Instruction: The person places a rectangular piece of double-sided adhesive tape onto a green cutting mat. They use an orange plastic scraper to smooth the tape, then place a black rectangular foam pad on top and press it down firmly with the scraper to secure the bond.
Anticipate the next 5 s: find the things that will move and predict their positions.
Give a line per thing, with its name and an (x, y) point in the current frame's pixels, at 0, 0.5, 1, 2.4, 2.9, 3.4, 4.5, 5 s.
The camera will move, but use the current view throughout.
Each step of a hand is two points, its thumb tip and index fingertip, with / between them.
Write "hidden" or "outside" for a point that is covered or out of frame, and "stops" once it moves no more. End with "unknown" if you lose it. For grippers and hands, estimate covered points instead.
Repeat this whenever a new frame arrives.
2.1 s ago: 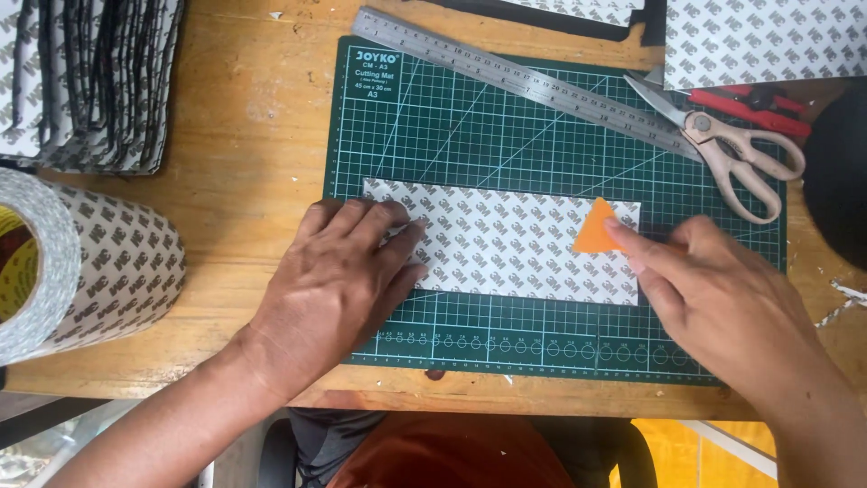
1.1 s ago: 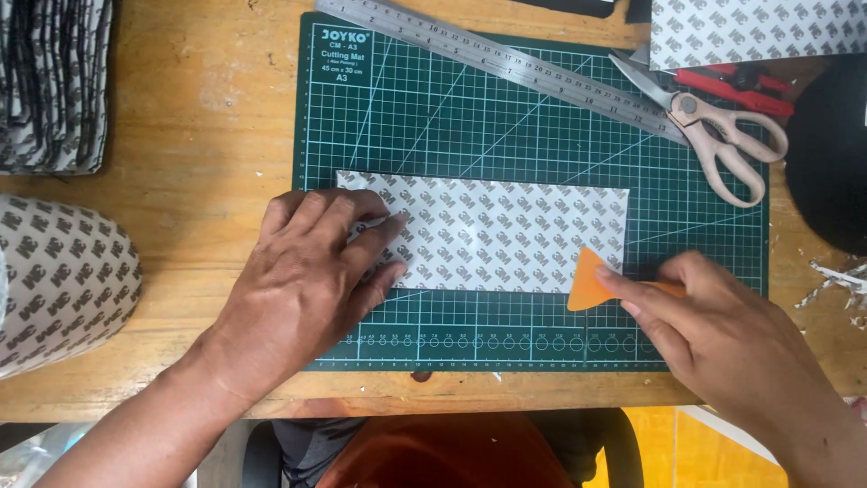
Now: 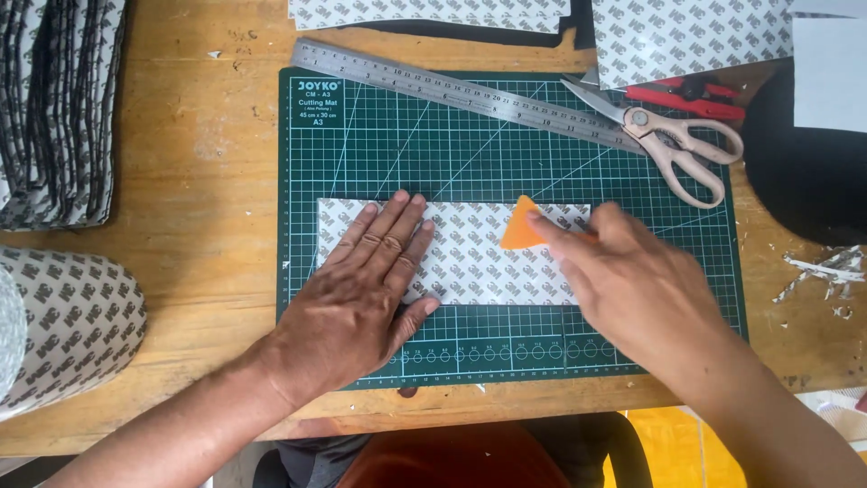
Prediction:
orange plastic scraper: (530, 229) (614, 232) (669, 222) (585, 228) (552, 253) (425, 217) (401, 203) (484, 286)
left hand: (438, 304)/(431, 225) (444, 314)/(431, 222) (443, 318)/(446, 266) (485, 278)/(493, 227) (476, 337)/(465, 275) (466, 377)/(450, 289) (448, 368)/(438, 281) (387, 304)/(401, 248)
right hand: (563, 269)/(531, 211) (641, 272)/(620, 219) (687, 256)/(686, 200) (602, 272)/(587, 215) (579, 302)/(557, 252) (455, 258)/(421, 211) (432, 234)/(403, 189) (530, 324)/(484, 277)

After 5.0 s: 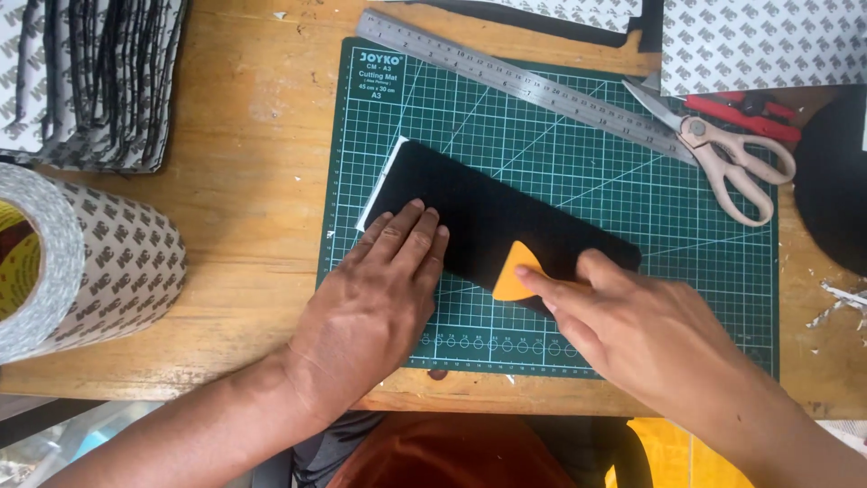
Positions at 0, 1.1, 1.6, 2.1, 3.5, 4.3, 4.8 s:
orange plastic scraper: (520, 278) (547, 234) (691, 233) (668, 174) (523, 219) (607, 251) (549, 168)
black foam pad with tape backing: (497, 236) (503, 239) (496, 238) (484, 242) (507, 180) (519, 182) (516, 185)
left hand: (428, 284)/(447, 229) (515, 262)/(500, 178) (502, 256)/(513, 179) (487, 227)/(501, 192) (476, 176)/(474, 164) (481, 170)/(490, 139) (496, 175)/(485, 113)
right hand: (564, 320)/(520, 270) (574, 278)/(548, 223) (716, 274)/(700, 223) (670, 201)/(684, 185) (546, 264)/(512, 209) (641, 296)/(591, 238) (576, 190)/(541, 155)

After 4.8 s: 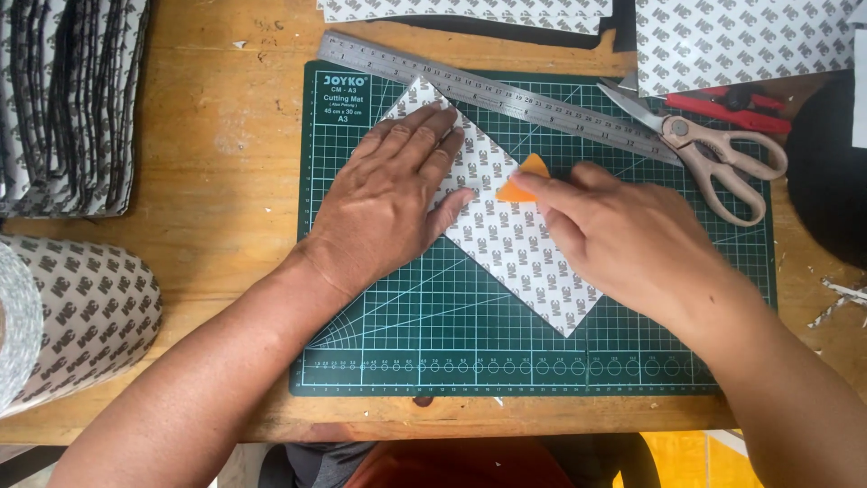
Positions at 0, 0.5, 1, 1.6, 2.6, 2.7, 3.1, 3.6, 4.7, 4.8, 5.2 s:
orange plastic scraper: (527, 184) (599, 240) (645, 283) (596, 310) (577, 250) (567, 261) (535, 230) (482, 171) (456, 182) (455, 181) (424, 147)
black foam pad with tape backing: (493, 205) (498, 206) (496, 204) (494, 206) (501, 233) stops
left hand: (471, 197)/(457, 132) (471, 196)/(460, 134) (472, 195)/(460, 133) (470, 195)/(459, 133) (519, 334)/(506, 276) (524, 364)/(521, 297) (530, 380)/(515, 325) (524, 384)/(516, 328) (526, 390)/(517, 324) (523, 387)/(523, 325) (524, 391)/(524, 323)
right hand: (555, 206)/(519, 171) (626, 284)/(588, 231) (669, 333)/(637, 269) (625, 366)/(589, 300) (593, 305)/(572, 249) (584, 318)/(563, 263) (560, 279)/(531, 221) (503, 208)/(482, 159) (481, 219)/(457, 175) (482, 215)/(458, 175) (445, 185)/(422, 139)

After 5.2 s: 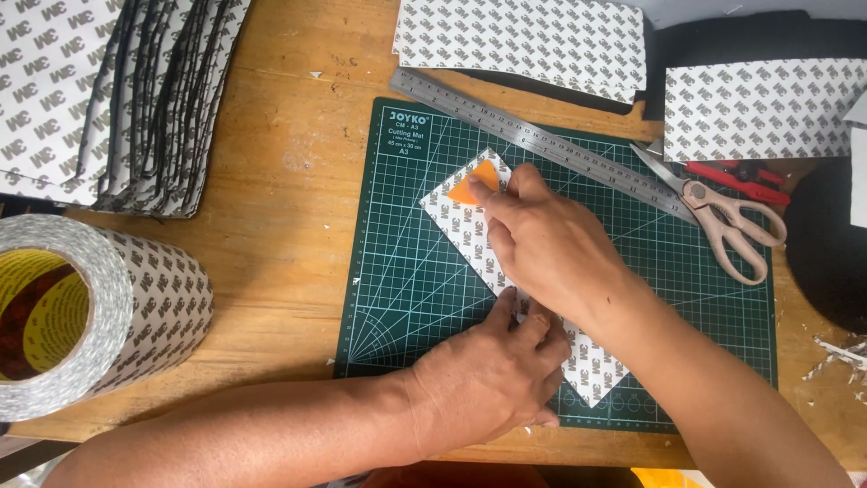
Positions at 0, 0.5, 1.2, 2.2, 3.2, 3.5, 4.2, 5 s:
orange plastic scraper: (478, 187) (472, 218) (514, 176) (683, 239) (697, 237) stops
black foam pad with tape backing: (535, 274) (538, 274) (539, 273) (542, 275) (564, 283) (559, 282) (573, 266) (489, 49)
left hand: (552, 423)/(553, 357) (553, 429)/(550, 355) (554, 426)/(550, 352) (564, 397)/(562, 337) (545, 358)/(586, 285) (492, 255)/(519, 199) (488, 214)/(520, 186) (464, 133)/(463, 140)
right hand: (491, 222)/(471, 178) (491, 247)/(454, 212) (518, 193)/(499, 161) (660, 266)/(672, 215) (618, 261)/(612, 277) (616, 266)/(615, 285) (635, 233)/(612, 217) (559, 177)/(548, 127)

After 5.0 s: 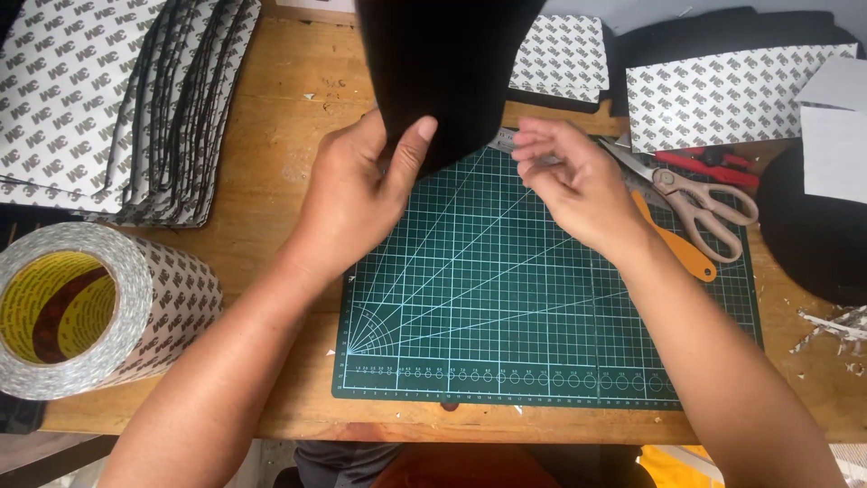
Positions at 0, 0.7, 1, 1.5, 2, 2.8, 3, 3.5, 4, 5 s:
orange plastic scraper: (658, 230) (658, 230) (658, 230) (658, 230) (658, 230) (655, 219) (654, 220) (657, 219) (648, 224) (629, 236)
black foam pad with tape backing: (444, 61) (514, 212) (506, 222) (482, 252) (465, 285) (474, 285) stops
steel ruler: (509, 140) (509, 140) (509, 140) (509, 140) (509, 140) (509, 140) (509, 140) (509, 140) (527, 149) (506, 168)
left hand: (429, 133)/(432, 140) (413, 140)/(426, 114) (411, 150)/(422, 148) (395, 185)/(379, 208) (369, 217)/(346, 234) (542, 326)/(549, 279) (537, 326)/(548, 281) (545, 330)/(551, 287) (552, 349)/(548, 290) (552, 365)/(539, 285)
right hand: (530, 173)/(517, 129) (597, 266)/(582, 232) (604, 270)/(593, 240) (598, 266)/(598, 220) (618, 245)/(618, 210) (647, 233)/(649, 209) (667, 243)/(658, 216) (672, 232)/(664, 210) (562, 187)/(576, 153) (525, 184)/(532, 165)

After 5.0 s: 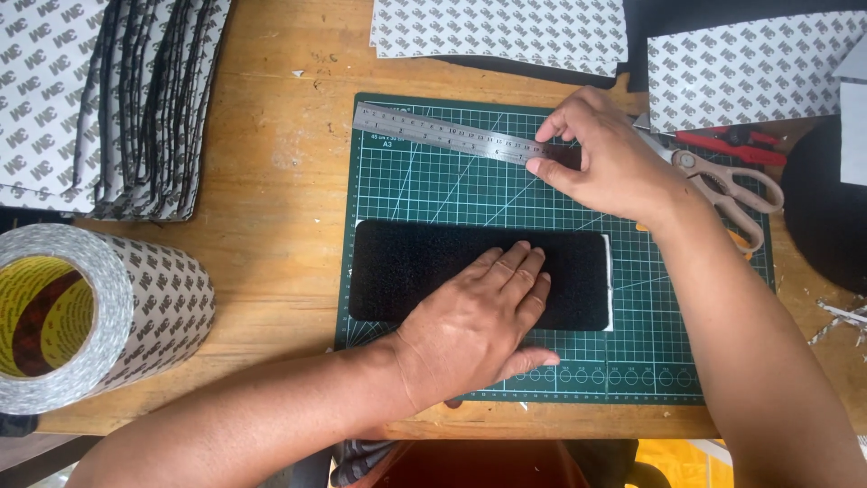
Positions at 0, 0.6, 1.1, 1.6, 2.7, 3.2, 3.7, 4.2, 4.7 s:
orange plastic scraper: (646, 226) (673, 214) (674, 230) (572, 309) (536, 258) (534, 246) (567, 303) (582, 316) (576, 248)
left hand: (560, 361)/(547, 276) (561, 362)/(539, 278) (547, 381)/(520, 296) (521, 372)/(499, 294) (518, 391)/(494, 303) (517, 393)/(492, 307) (518, 393)/(496, 303) (519, 387)/(496, 302) (518, 386)/(493, 304)
right hand: (532, 167)/(540, 146) (679, 244)/(691, 210) (674, 252)/(692, 239) (576, 353)/(580, 297) (529, 308)/(536, 251) (539, 297)/(537, 243) (587, 354)/(565, 303) (609, 374)/(572, 314) (598, 291)/(561, 242)

